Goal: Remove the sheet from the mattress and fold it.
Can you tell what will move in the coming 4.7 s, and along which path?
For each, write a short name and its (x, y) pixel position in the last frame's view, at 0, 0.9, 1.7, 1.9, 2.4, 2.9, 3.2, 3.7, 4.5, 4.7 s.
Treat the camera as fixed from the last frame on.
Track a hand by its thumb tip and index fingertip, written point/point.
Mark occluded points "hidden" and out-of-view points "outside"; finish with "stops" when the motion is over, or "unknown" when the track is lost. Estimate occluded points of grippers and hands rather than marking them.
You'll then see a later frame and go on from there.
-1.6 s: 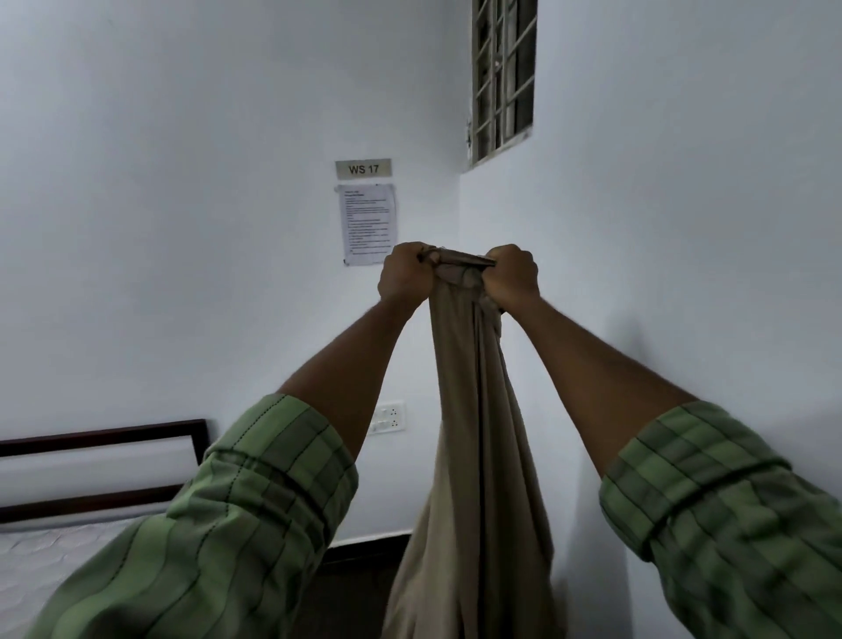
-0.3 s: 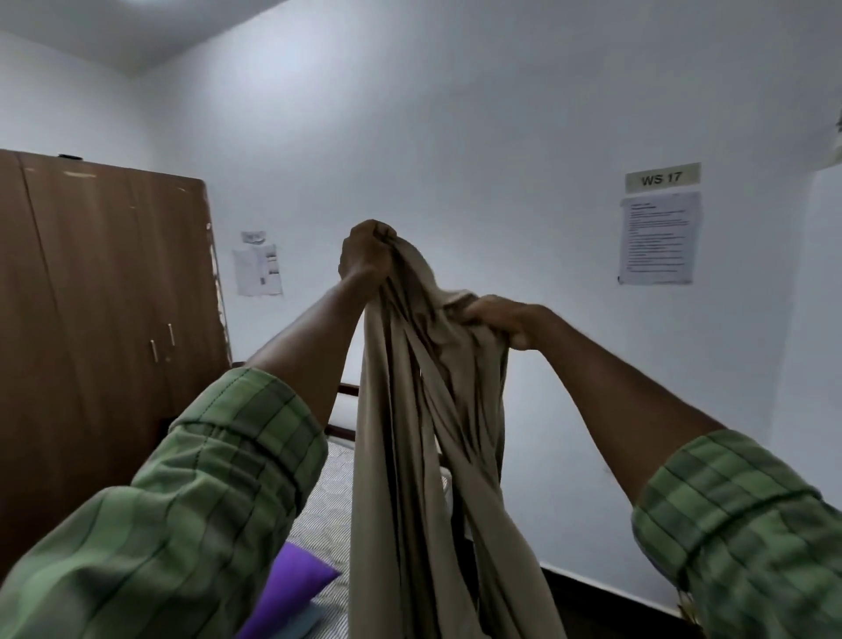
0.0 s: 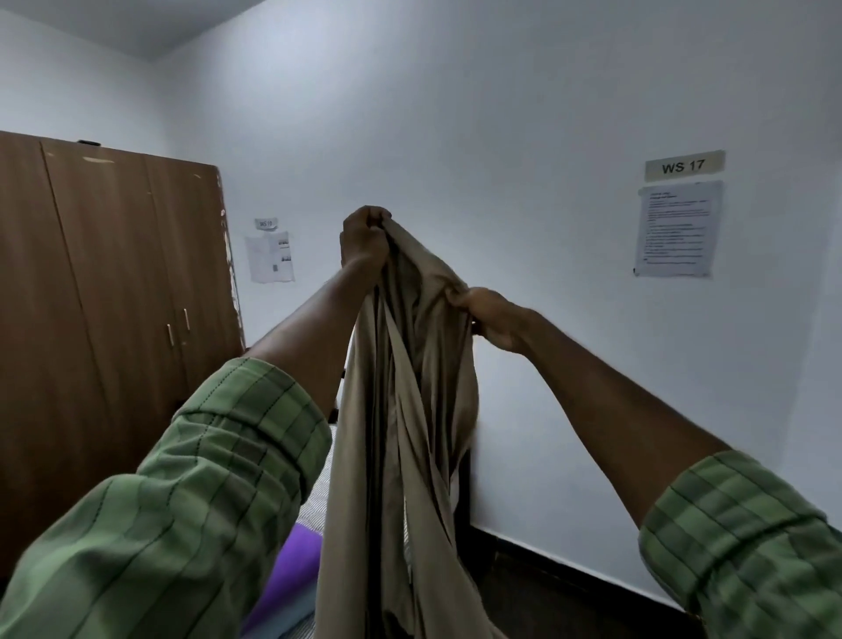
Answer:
beige bed sheet: (401, 441) (412, 472) (418, 474) (410, 474) (416, 480) (418, 491) (405, 489) (400, 497) stops
left hand: (370, 242)/(393, 222) (406, 262)/(425, 268) (401, 267)/(426, 265) (395, 265)/(418, 264) (400, 268)/(421, 272) (407, 274)/(427, 277) (390, 274)/(414, 272) (393, 272)/(414, 274) (382, 277)/(403, 280) (386, 282)/(405, 282)
right hand: (444, 294)/(436, 306) (427, 285)/(412, 322) (414, 342)/(426, 359) (446, 321)/(448, 332) (438, 324)/(437, 325) (431, 322)/(428, 344) (412, 374)/(425, 398) (424, 362)/(407, 370) (419, 356)/(426, 367) (410, 366)/(418, 367)

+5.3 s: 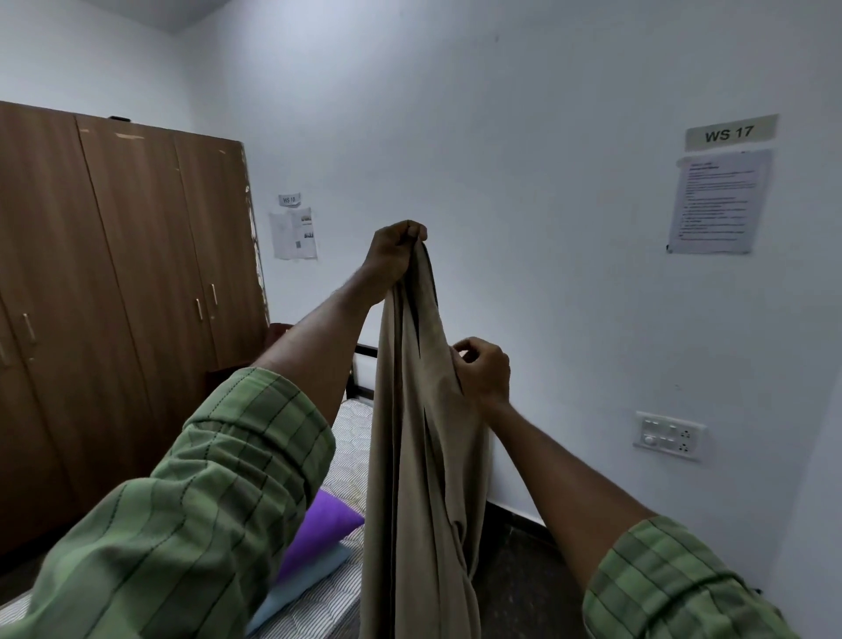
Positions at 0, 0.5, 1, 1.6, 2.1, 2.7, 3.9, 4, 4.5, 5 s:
beige bed sheet: (424, 461) (429, 464) (428, 475) (442, 463) (451, 430) (432, 471) (442, 444) (437, 447) (443, 461) (471, 489)
left hand: (399, 249)/(423, 248) (411, 245)/(433, 247) (423, 254)/(442, 255) (423, 254)/(444, 252) (381, 249)/(404, 238) (401, 248)/(428, 244) (346, 249)/(366, 227) (333, 248)/(353, 224) (345, 241)/(359, 228) (468, 361)/(472, 338)
right hand: (449, 348)/(451, 354) (469, 319)/(456, 330) (443, 301)/(442, 311) (471, 333)/(477, 353) (540, 362)/(539, 353) (427, 358)/(454, 384) (488, 390)/(499, 396) (497, 412)/(511, 411) (506, 349)/(505, 361) (485, 336)/(479, 349)

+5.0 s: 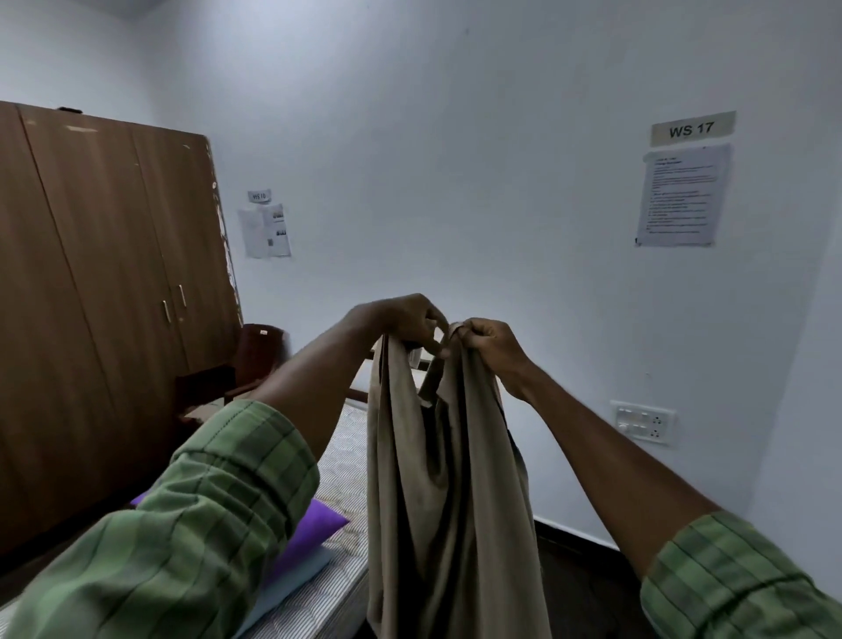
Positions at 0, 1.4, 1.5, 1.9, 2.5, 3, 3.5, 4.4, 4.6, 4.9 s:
beige bed sheet: (451, 487) (456, 483) (456, 483) (465, 476) (467, 470) (450, 466) (450, 471) (487, 504) (473, 497) (461, 459)
left hand: (445, 358)/(449, 335) (454, 291)/(460, 303) (457, 293)/(464, 306) (453, 254)/(478, 257) (379, 264)/(386, 271) (352, 273)/(363, 279) (350, 280)/(358, 289) (478, 347)/(477, 348) (461, 315)/(482, 314) (406, 299)/(418, 301)
right hand: (461, 333)/(456, 346) (485, 335)/(489, 363) (486, 331)/(497, 359) (492, 419)/(499, 413) (545, 382)/(546, 403) (517, 383)/(518, 380) (529, 373)/(523, 366) (494, 339)/(494, 349) (490, 399)/(500, 403) (576, 387)/(567, 392)

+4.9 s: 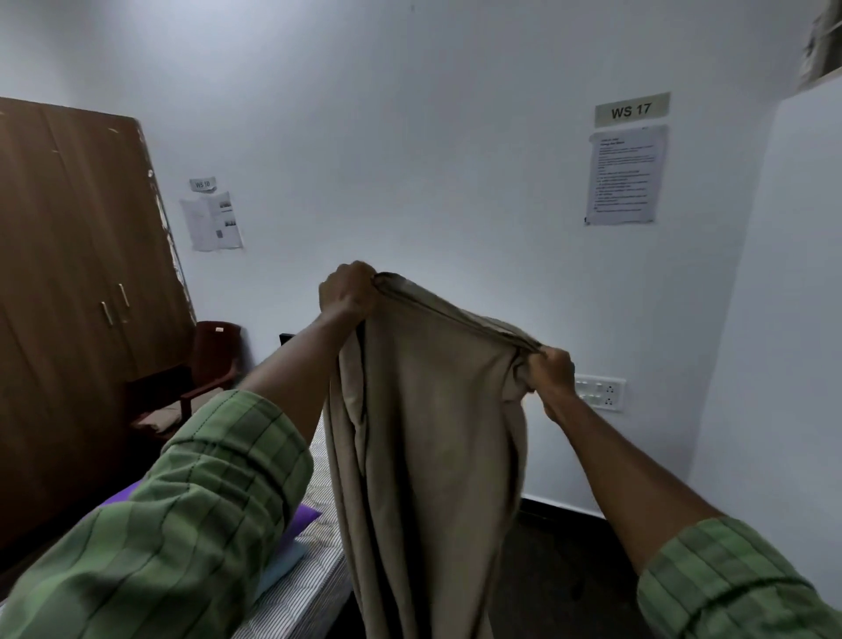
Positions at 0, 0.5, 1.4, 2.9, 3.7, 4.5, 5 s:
beige bed sheet: (424, 441) (446, 454) (428, 519) (444, 467) (411, 456) (446, 426) (486, 431)
left hand: (360, 287)/(373, 288) (365, 313)/(357, 327) (441, 313)/(434, 350) (411, 295)/(453, 298) (373, 258)/(407, 236) (304, 274)/(324, 255) (301, 261)/(321, 242)
right hand: (531, 364)/(523, 369) (569, 319)/(550, 328) (432, 358)/(420, 351) (441, 359)/(444, 361) (396, 391)/(430, 359) (541, 319)/(536, 303) (528, 284)/(529, 291)

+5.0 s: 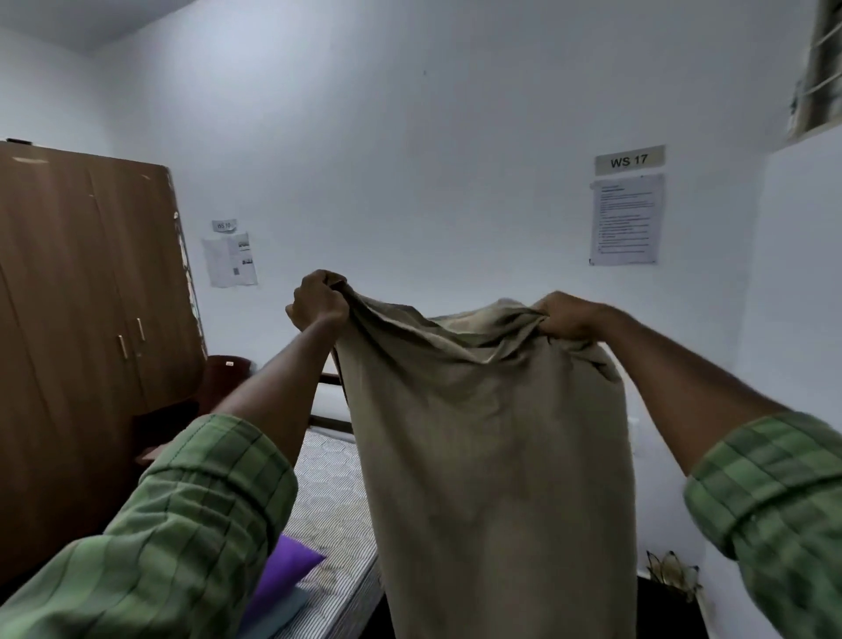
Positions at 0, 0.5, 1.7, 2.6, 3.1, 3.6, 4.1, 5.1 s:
beige bed sheet: (497, 468) (488, 492) (460, 480) (467, 451) (447, 452) (377, 462) (215, 516) outside
left hand: (321, 299)/(339, 281) (349, 326)/(376, 320) (463, 348)/(466, 321) (386, 288)/(407, 266) (376, 276)/(396, 262) (264, 272)/(278, 258) outside/(10, 233) outside
right hand: (536, 322)/(537, 329) (553, 366)/(559, 366) (476, 319)/(478, 320) (513, 278)/(498, 282) (489, 306)/(489, 310) (385, 295)/(386, 303) (203, 286)/(203, 300) outside

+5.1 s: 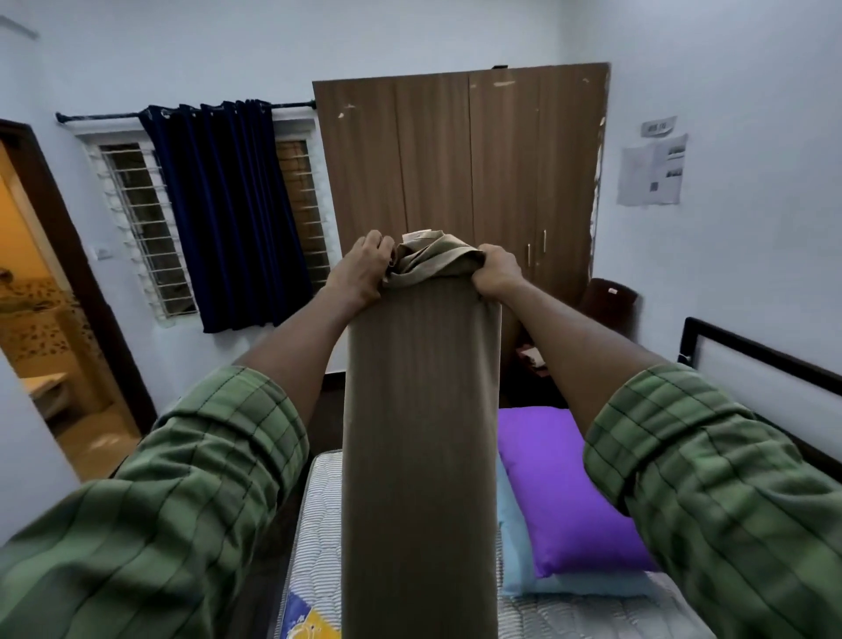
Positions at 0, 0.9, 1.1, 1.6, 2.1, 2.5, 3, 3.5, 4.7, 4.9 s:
beige bed sheet: (422, 435) (446, 393) (454, 475) outside outside (458, 632) (456, 603) (438, 593) (445, 638) (437, 601)
left hand: (374, 285)/(386, 260) (395, 277)/(401, 264) (407, 336)/(407, 325) outside (439, 638)/(438, 607) (444, 553)/(440, 536) (439, 546)/(438, 532) (410, 531)/(411, 524) (417, 594)/(408, 574) (404, 545)/(400, 534)
right hand: (481, 275)/(470, 266) (472, 273)/(468, 272) (487, 336)/(480, 337) outside/(509, 634) (476, 628)/(470, 607) (468, 546)/(463, 538) (458, 546)/(456, 521) (443, 532)/(443, 526) (450, 587)/(448, 570) (439, 534)/(434, 522)

